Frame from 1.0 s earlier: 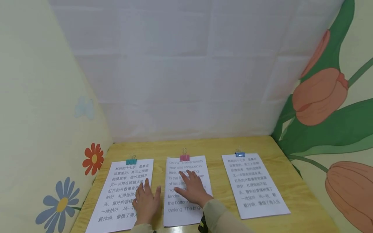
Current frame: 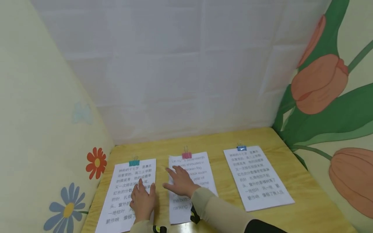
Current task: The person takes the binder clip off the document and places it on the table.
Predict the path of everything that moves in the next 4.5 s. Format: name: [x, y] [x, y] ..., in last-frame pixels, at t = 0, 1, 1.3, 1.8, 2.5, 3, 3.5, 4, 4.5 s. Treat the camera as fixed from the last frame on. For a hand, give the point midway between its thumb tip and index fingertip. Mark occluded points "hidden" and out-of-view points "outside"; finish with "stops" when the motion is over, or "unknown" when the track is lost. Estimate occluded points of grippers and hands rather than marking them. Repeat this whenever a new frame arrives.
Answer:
paper stack with Chinese text: [128, 194] [128, 194] [128, 194] [128, 194] [128, 194] [130, 193] [132, 192] [133, 191] [135, 191]
left hand: [140, 182] [113, 189] [109, 192] [105, 197] [99, 195] [101, 197] [105, 198] [108, 193] [105, 188]
right hand: [159, 176] [147, 182] [147, 184] [146, 190] [138, 196] [138, 197] [140, 200] [141, 201] [144, 196]

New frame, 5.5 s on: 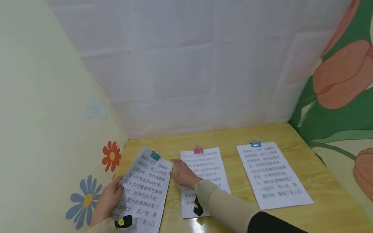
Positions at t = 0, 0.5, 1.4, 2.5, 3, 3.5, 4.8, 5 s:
teal binder clip: [155, 156] [164, 156] [173, 161] [176, 166] [180, 165] [180, 165] [186, 157] [187, 158]
paper stack with Chinese text: [144, 192] [147, 193] [153, 195] [156, 199] [161, 198] [161, 197] [159, 195] [153, 193]
left hand: [117, 180] [123, 179] [130, 182] [129, 186] [134, 187] [135, 186] [130, 189] [124, 186]
right hand: [164, 166] [166, 158] [174, 156] [175, 158] [177, 157] [178, 157] [185, 151] [186, 151]

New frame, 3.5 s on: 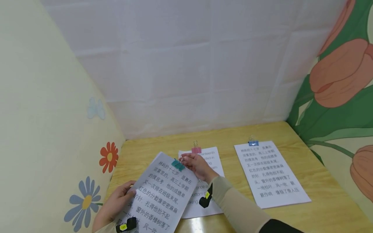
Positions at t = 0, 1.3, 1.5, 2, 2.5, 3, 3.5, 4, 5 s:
teal binder clip: [178, 165] [183, 157] [185, 158] [183, 163] [179, 167] [173, 170] [171, 172] [169, 174] [166, 179]
paper stack with Chinese text: [159, 197] [156, 196] [151, 193] [143, 188] [141, 186] [139, 186] [139, 186] [137, 186] [136, 187]
left hand: [132, 187] [127, 189] [121, 187] [114, 184] [113, 183] [110, 184] stops
right hand: [176, 157] [183, 151] [184, 151] [181, 155] [176, 159] [170, 162] [166, 164] [163, 166] [159, 171]

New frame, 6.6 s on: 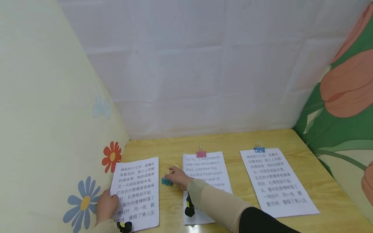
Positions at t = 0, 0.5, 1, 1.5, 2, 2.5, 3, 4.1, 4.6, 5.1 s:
left hand: [105, 194] [107, 196] [112, 192] [123, 181] [137, 176] [147, 175] [154, 174] [173, 176] [175, 177] [177, 177]
right hand: [160, 173] [160, 173] [164, 171] [167, 168] [177, 164] [185, 163] [192, 160] [199, 155] stops

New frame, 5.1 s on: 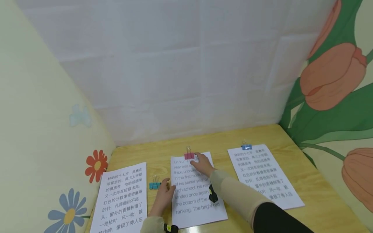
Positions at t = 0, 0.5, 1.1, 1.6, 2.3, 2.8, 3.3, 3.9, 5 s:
pink binder clip: [189, 156] [189, 156] [192, 154] [192, 154] [193, 153] [194, 154] [195, 153] [195, 155] [197, 160]
paper stack with English text: [196, 188] [197, 187] [200, 187] [199, 187] [197, 188] [195, 190] [195, 192] [194, 193] [193, 199]
left hand: [165, 181] [168, 180] [176, 182] [175, 182] [173, 182] [172, 183] [172, 184] [170, 186] [168, 190]
right hand: [186, 157] [186, 156] [187, 156] [187, 155] [190, 151] [189, 152] [192, 147] [191, 147] [191, 150]

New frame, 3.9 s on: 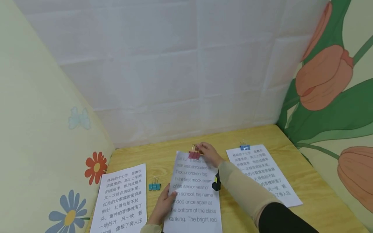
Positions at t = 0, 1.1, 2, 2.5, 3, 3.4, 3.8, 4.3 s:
pink binder clip: [194, 155] [197, 161] [196, 164] stops
paper stack with English text: [194, 193] [193, 198] [195, 202] stops
left hand: [169, 186] [168, 191] [172, 191] stops
right hand: [191, 148] [191, 151] [190, 154] stops

